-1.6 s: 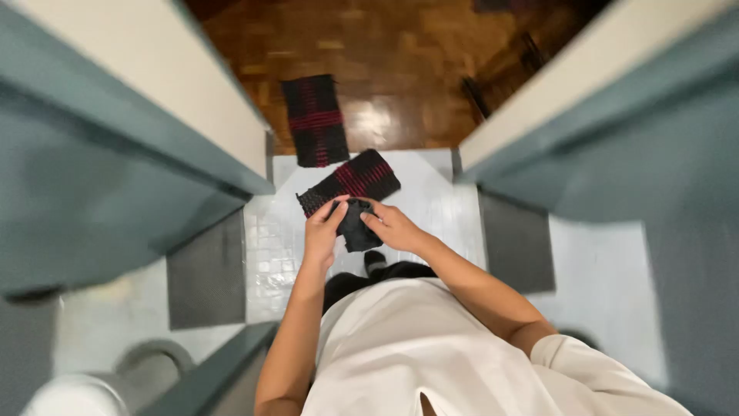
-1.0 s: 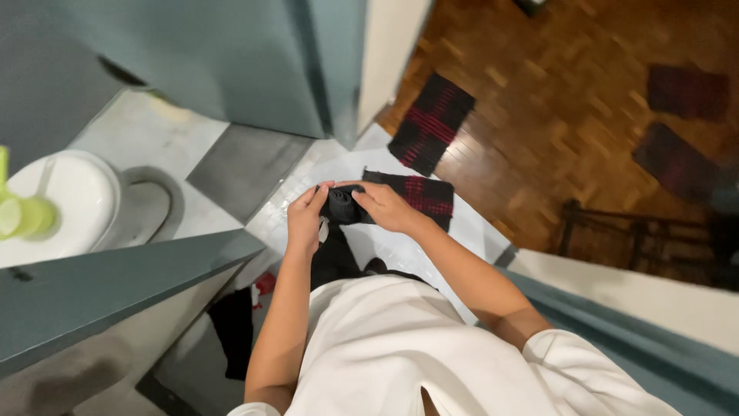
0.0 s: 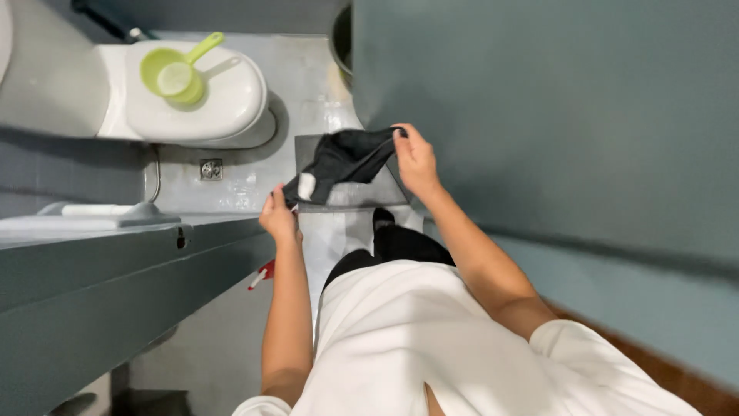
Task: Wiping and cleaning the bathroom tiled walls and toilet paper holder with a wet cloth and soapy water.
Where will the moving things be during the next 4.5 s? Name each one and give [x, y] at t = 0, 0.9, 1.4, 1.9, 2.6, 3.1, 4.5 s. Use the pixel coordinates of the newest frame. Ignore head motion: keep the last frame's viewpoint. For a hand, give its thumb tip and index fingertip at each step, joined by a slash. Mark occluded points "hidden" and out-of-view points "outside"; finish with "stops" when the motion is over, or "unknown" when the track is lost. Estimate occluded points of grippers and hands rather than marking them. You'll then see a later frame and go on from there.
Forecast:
black cleaning cloth: [344, 159] [254, 85] [196, 90] [161, 69] [186, 95] [181, 91] [181, 88]
left hand: [276, 188]/[279, 185] [273, 109]/[254, 100] [194, 86]/[187, 82] [180, 98]/[172, 96] [200, 95]/[203, 99] [182, 86]/[184, 98] [195, 85]/[195, 98]
right hand: [399, 136]/[390, 131] [221, 27]/[211, 33] [144, 28]/[183, 48] [132, 51]/[132, 49] [181, 85]/[178, 97] [162, 76]/[160, 86] [183, 83]/[168, 84]

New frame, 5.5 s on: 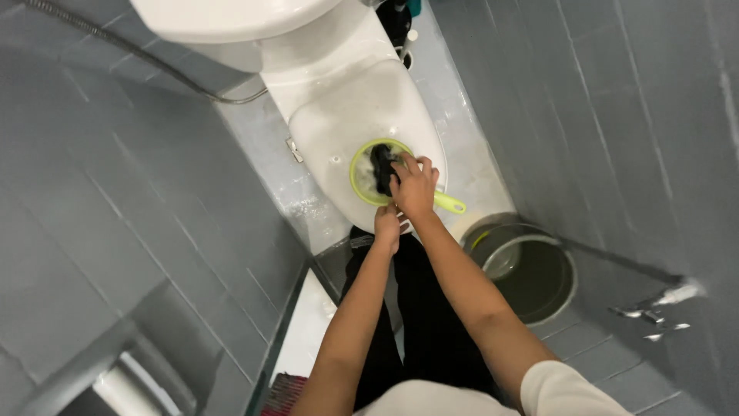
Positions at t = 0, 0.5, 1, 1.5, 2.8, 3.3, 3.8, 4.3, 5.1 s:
black cleaning cloth: [383, 168] [418, 184] [475, 237] [556, 284] stops
lime green water dipper: [382, 171] [431, 184] [511, 240] [571, 280] [597, 298] [605, 304] [596, 297] [591, 295] [584, 292]
chrome faucet lever: [666, 332] [666, 332] [666, 332] [675, 327] [682, 332] [677, 332] stops
left hand: [391, 202]/[394, 202] [402, 203]/[389, 195] [468, 243]/[455, 222] [536, 276]/[525, 253] [562, 284]/[555, 268] [565, 289]/[565, 281] [563, 284]/[556, 272] [560, 283]/[556, 274] [560, 285]/[551, 264]
right hand: [392, 177]/[392, 165] [432, 205]/[434, 193] [497, 251]/[500, 244] [668, 334]/[683, 332] [686, 345]/[688, 334] [694, 348]/[697, 339] [684, 348]/[684, 336] stops

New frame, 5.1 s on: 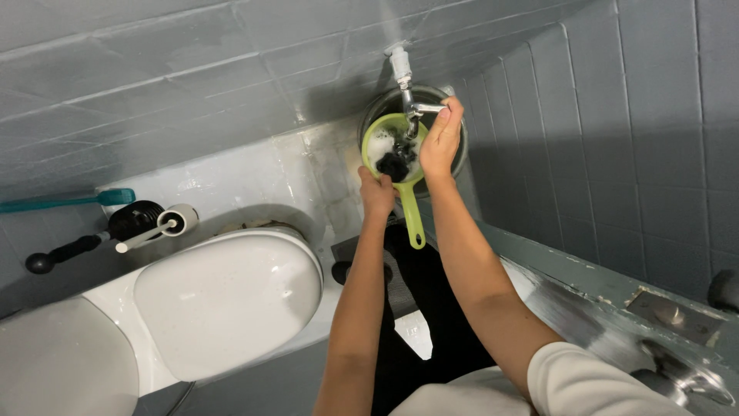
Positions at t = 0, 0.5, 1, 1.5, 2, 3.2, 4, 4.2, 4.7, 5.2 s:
black cleaning cloth: [396, 159] [396, 159] [396, 159] [302, 238] [251, 296] [236, 304] [253, 308] [242, 314] [247, 308] [247, 308]
lime green water dipper: [395, 150] [390, 148] [386, 162] [293, 242] [238, 313] [222, 342] stops
left hand: [383, 173]/[365, 167] [384, 176]/[375, 172] [355, 186]/[365, 186] [301, 275]/[288, 273] [251, 339]/[247, 343] [230, 353]/[211, 356] [217, 364]/[221, 353] [227, 356]/[223, 354] [226, 355]/[227, 348] [219, 354]/[220, 347]
right hand: [447, 110]/[443, 99] [429, 127]/[429, 124] [398, 173]/[399, 153] [295, 265]/[281, 231] [242, 324]/[246, 311] [202, 339]/[209, 326] [190, 366]/[217, 334] [180, 370]/[195, 328] [199, 369]/[218, 342] [178, 374]/[193, 341]

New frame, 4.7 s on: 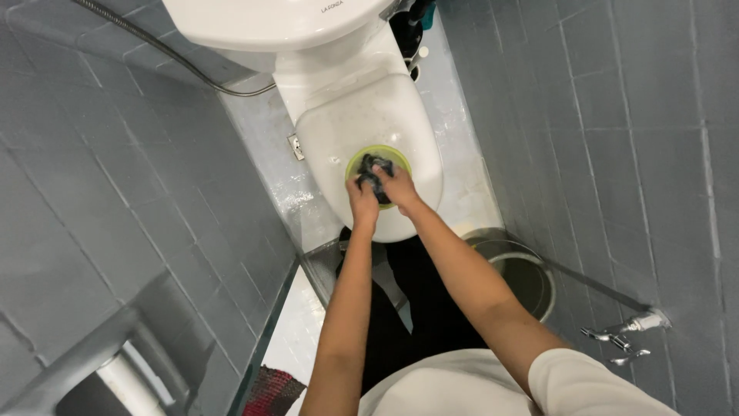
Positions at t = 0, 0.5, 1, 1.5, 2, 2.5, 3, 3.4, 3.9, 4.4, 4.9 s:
black cleaning cloth: [374, 176] [378, 178] [379, 180] [383, 187] [375, 179] [327, 197] [193, 360] outside outside outside outside
left hand: [365, 181]/[363, 176] [364, 173]/[362, 169] [365, 172]/[371, 176] [369, 173]/[365, 169] [359, 169]/[364, 168] [307, 209]/[304, 191] [223, 378]/[205, 377] outside outside outside outside
right hand: [369, 168]/[379, 173] [380, 157]/[391, 156] [368, 164]/[371, 166] [375, 170]/[375, 161] [366, 158]/[372, 164] [331, 195]/[335, 173] [196, 319]/[191, 304] outside unknown

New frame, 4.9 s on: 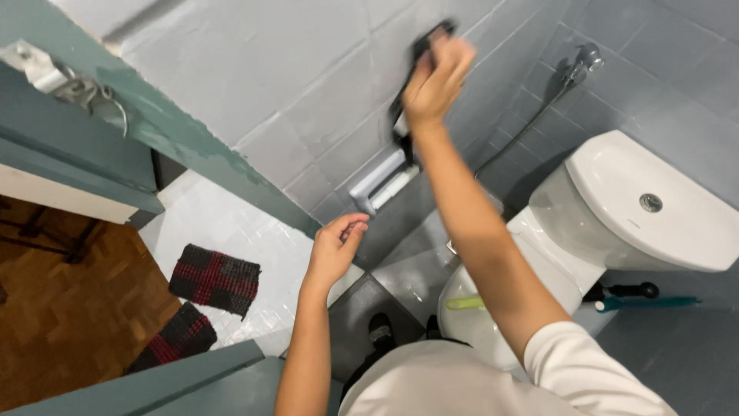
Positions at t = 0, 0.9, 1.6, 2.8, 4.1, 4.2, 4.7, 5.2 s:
black cleaning cloth: [415, 81] [420, 101] [426, 92] [350, 101] [352, 57] [388, 37] [296, 25] [184, 27]
left hand: [360, 229]/[366, 219] [360, 233]/[367, 223] [364, 231]/[370, 225] [338, 216]/[343, 206] [338, 202]/[342, 189] [336, 204]/[341, 192] [327, 214]/[332, 203] [325, 215]/[331, 204]
right hand: [425, 57]/[438, 37] [449, 68]/[476, 60] [421, 89]/[448, 62] [356, 101]/[333, 93] [340, 82]/[337, 59] [379, 39]/[383, 4] [272, 76]/[262, 45] [140, 96]/[124, 51]

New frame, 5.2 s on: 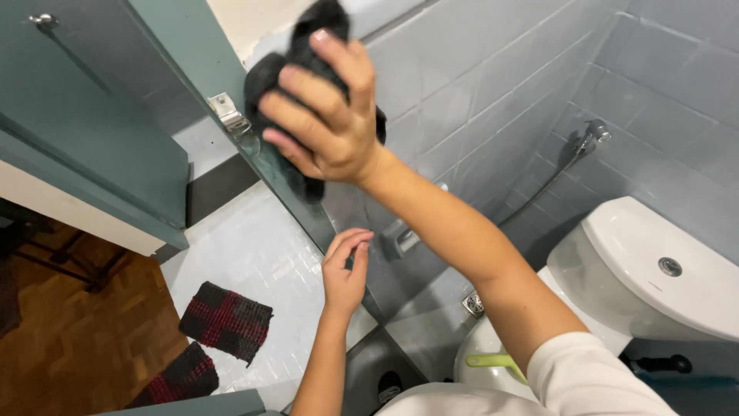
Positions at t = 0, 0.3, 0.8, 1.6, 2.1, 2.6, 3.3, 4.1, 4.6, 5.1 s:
black cleaning cloth: [303, 87] [414, 94] [375, 190] [394, 204] [389, 186] [402, 188] [397, 226] [368, 263] [387, 282] [411, 254]
left hand: [366, 246]/[371, 237] [350, 260]/[356, 250] [357, 261]/[358, 246] [361, 262]/[360, 247] [357, 269]/[350, 247] [360, 275]/[360, 260] [342, 284]/[354, 285] [340, 299]/[349, 299] [366, 287]/[374, 287] [380, 281]/[389, 280]
right hand: [261, 132]/[260, 100] [426, 40]/[433, 22] [360, 227]/[354, 208] [381, 227]/[372, 214] [364, 192]/[409, 163] [409, 170]/[445, 149] [383, 245]/[391, 227] [375, 255]/[385, 252] [417, 260]/[410, 259] [403, 239]/[418, 241]

